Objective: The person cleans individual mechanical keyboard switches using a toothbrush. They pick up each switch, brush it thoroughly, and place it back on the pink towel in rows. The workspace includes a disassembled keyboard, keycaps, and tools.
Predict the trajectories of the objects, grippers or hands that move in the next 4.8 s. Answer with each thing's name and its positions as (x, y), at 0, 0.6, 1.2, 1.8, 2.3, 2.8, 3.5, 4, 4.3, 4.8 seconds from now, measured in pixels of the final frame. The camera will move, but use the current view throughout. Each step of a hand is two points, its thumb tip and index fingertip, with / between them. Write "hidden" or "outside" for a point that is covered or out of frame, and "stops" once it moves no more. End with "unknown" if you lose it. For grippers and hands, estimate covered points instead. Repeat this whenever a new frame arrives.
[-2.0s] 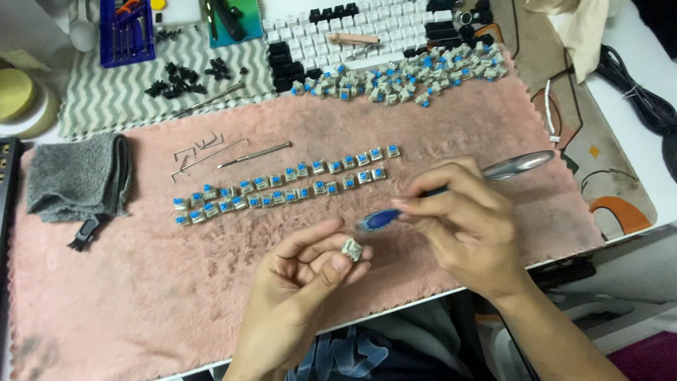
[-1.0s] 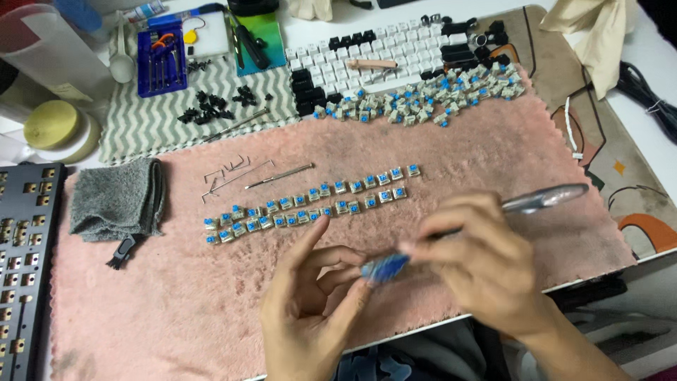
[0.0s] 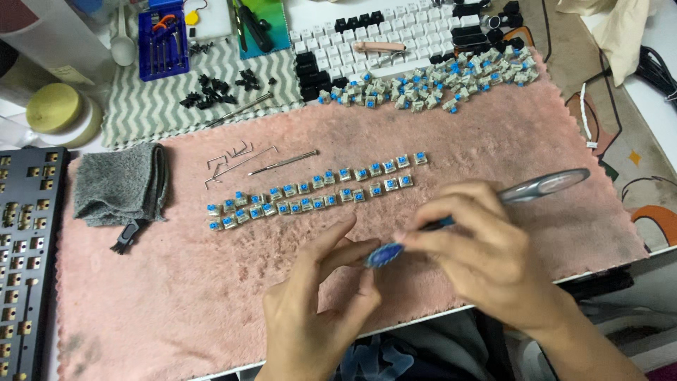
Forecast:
blue and silver toothbrush: (478, 208) (482, 200) (477, 204) (468, 206) (477, 237) (491, 231) (478, 146) (485, 89) (471, 86) (474, 104)
blue-stem keyboard switch: (372, 260) (374, 260) (376, 256) (378, 266) (395, 264) (415, 251) (418, 173) stops
left hand: (375, 272)/(349, 221) (375, 275)/(340, 203) (373, 275)/(355, 226) (384, 291)/(363, 270) (396, 280)/(374, 225) (413, 275)/(396, 222) (385, 255)/(389, 243) (383, 256)/(391, 248) stops
right hand: (425, 238)/(398, 238) (424, 230)/(408, 222) (420, 240)/(404, 230) (415, 245)/(401, 237) (422, 279)/(410, 250) (430, 259)/(423, 248) (422, 182)/(418, 168) (422, 117)/(426, 98) (406, 115)/(421, 100) (412, 125)/(417, 101)

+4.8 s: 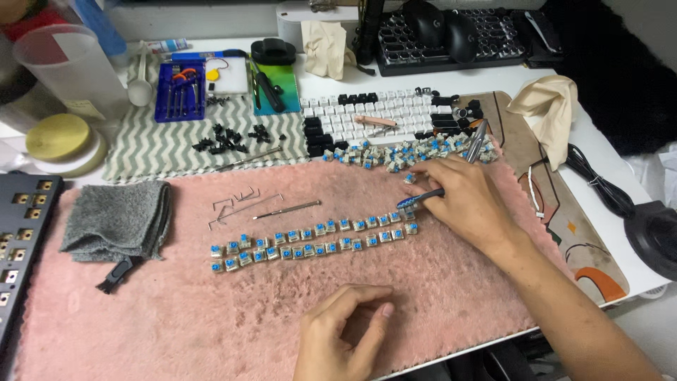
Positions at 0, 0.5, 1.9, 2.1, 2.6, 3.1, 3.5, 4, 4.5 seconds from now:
blue and silver toothbrush: (455, 178) (451, 225) (424, 264) (433, 249) (428, 251) (417, 244) (415, 255) (408, 251) (425, 241)
blue-stem keyboard switch: (409, 178) (397, 232) (341, 278) (342, 275) (332, 291) (326, 284) (322, 284) (319, 283) (315, 283)
left hand: (390, 304)/(394, 297) (367, 290)/(372, 268) (328, 294)/(346, 264) (331, 291)/(344, 259) (333, 299)/(326, 260) (325, 295)/(290, 244) (320, 300)/(298, 242) (317, 305)/(305, 238) (312, 303)/(303, 235)
right hand: (405, 190)/(409, 171) (399, 247)/(394, 226) (376, 280)/(357, 277) (384, 255)/(373, 252) (385, 263)/(364, 257) (376, 260)/(355, 252) (376, 270)/(343, 267) (371, 276)/(344, 268) (388, 254)/(359, 250)

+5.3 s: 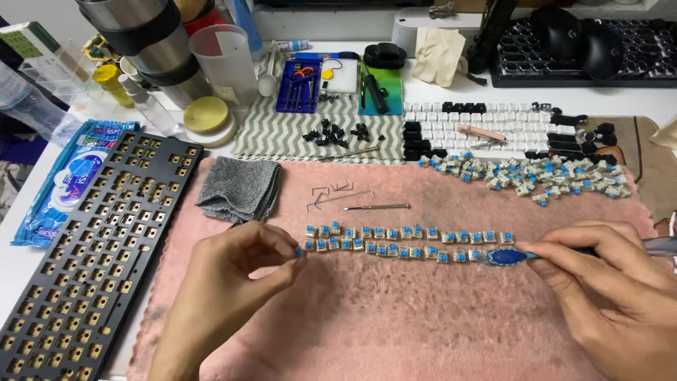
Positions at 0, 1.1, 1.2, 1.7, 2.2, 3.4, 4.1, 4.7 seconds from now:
blue and silver toothbrush: (598, 251) (609, 223) (584, 206) (504, 170) (511, 194) (519, 279) (548, 285) (545, 285)
blue-stem keyboard switch: (298, 252) (308, 264) stops
blue-stem keyboard switch: hidden hidden hidden hidden (454, 195) (411, 304) (420, 302) (415, 290)
left hand: (302, 269)/(291, 262) (304, 275)/(303, 265) (304, 273)/(299, 269) (305, 275)/(301, 270) (344, 275)/(351, 269) (409, 319)/(399, 249) (408, 314)/(397, 246) (402, 296)/(415, 289)
right hand: (534, 252)/(526, 237) (551, 227)/(557, 199) (538, 214)/(525, 190) (478, 188)/(470, 180) (459, 207)/(454, 196) (452, 303)/(456, 293) (477, 290)/(485, 295) (473, 284)/(477, 293)

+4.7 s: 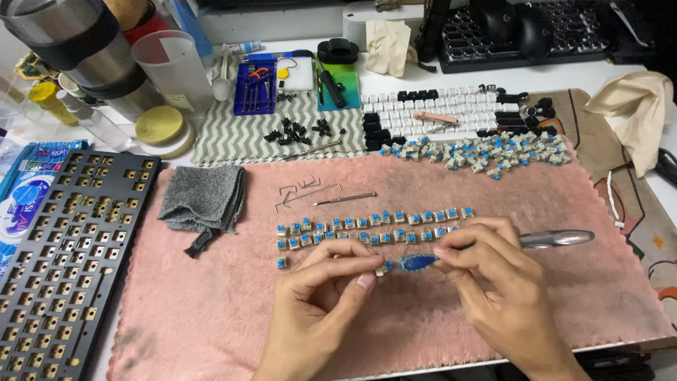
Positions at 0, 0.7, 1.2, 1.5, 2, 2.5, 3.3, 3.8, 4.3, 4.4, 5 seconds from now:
blue and silver toothbrush: (499, 247) (488, 253) (480, 245) (484, 242) (494, 257) (492, 245) (495, 254) (507, 274) (511, 250) (528, 242) (517, 240)
blue-stem keyboard switch: (383, 269) (388, 281) (389, 282) (391, 285) (385, 283) (380, 279) (389, 280) (385, 287) (371, 267) (339, 249) (294, 261)
left hand: (372, 276)/(383, 268) (388, 297)/(386, 275) (388, 295)/(389, 271) (384, 291)/(383, 248) (376, 289)/(367, 236) (379, 293)/(380, 265) (381, 288)/(385, 277) (380, 287)/(358, 302) (369, 273)/(377, 258) (344, 261)/(345, 240) (277, 273)/(298, 257)
right hand: (438, 256)/(442, 264) (435, 272)/(437, 274) (429, 266)/(431, 267) (434, 264)/(435, 266) (430, 283)/(427, 280) (438, 264)/(441, 264) (431, 273)/(434, 263) (439, 302)/(427, 287) (455, 266)/(435, 254) (462, 249)/(450, 247) (445, 244)/(444, 240)

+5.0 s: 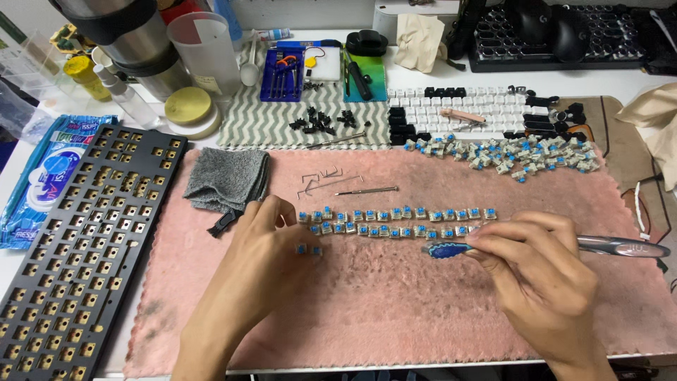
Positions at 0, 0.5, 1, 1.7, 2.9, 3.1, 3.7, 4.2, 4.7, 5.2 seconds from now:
blue and silver toothbrush: (548, 244) (549, 179) (514, 149) (484, 254) (522, 253) (528, 238) (528, 249) (525, 253) (533, 256) (534, 251)
blue-stem keyboard switch: hidden hidden hidden (403, 265) (408, 274) (406, 272) (408, 275) (403, 273) (407, 277) (414, 286)
left hand: (299, 262)/(320, 248) (308, 263)/(315, 242) (330, 248)/(337, 244) (395, 278)/(405, 255) (406, 293)/(404, 249) (403, 288)/(405, 250) (405, 292)/(405, 258) (399, 290)/(400, 261) (408, 298)/(402, 262) (414, 298)/(412, 277)
right hand: (472, 244)/(471, 240) (521, 206)/(486, 162) (448, 165)/(455, 145) (419, 330)/(422, 248) (447, 278)/(445, 257) (454, 247)/(448, 236) (456, 257)/(452, 245) (448, 267)/(450, 253) (452, 279)/(453, 267) (457, 283)/(453, 269)

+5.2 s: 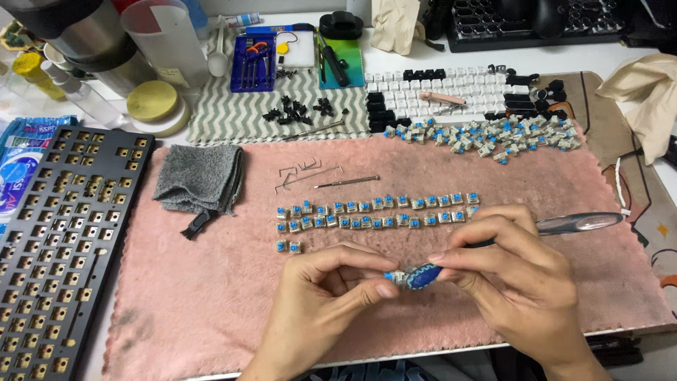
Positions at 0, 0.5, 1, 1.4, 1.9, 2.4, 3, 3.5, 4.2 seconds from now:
blue and silver toothbrush: (515, 235) (510, 241) (504, 243) (499, 244) (516, 244) (520, 243) (499, 237) (499, 239) (495, 233)
blue-stem keyboard switch: (396, 277) (397, 280) (393, 275) (393, 273) (392, 266) (386, 263) (393, 258) (400, 260) (402, 262)
left hand: (396, 289)/(394, 268) (394, 287)/(395, 278) (385, 268)/(393, 284) (386, 269)/(385, 281) (383, 268)/(383, 266) (384, 276)/(389, 250) (386, 267)/(397, 247) (388, 269)/(401, 248) (391, 269)/(397, 233)
right hand: (439, 272)/(434, 258) (436, 281)/(430, 267) (434, 263)/(434, 251) (430, 265)/(427, 251) (439, 263)/(441, 248) (430, 262)/(431, 248) (429, 257)/(424, 243) (433, 263)/(428, 251) (435, 253)/(429, 241)

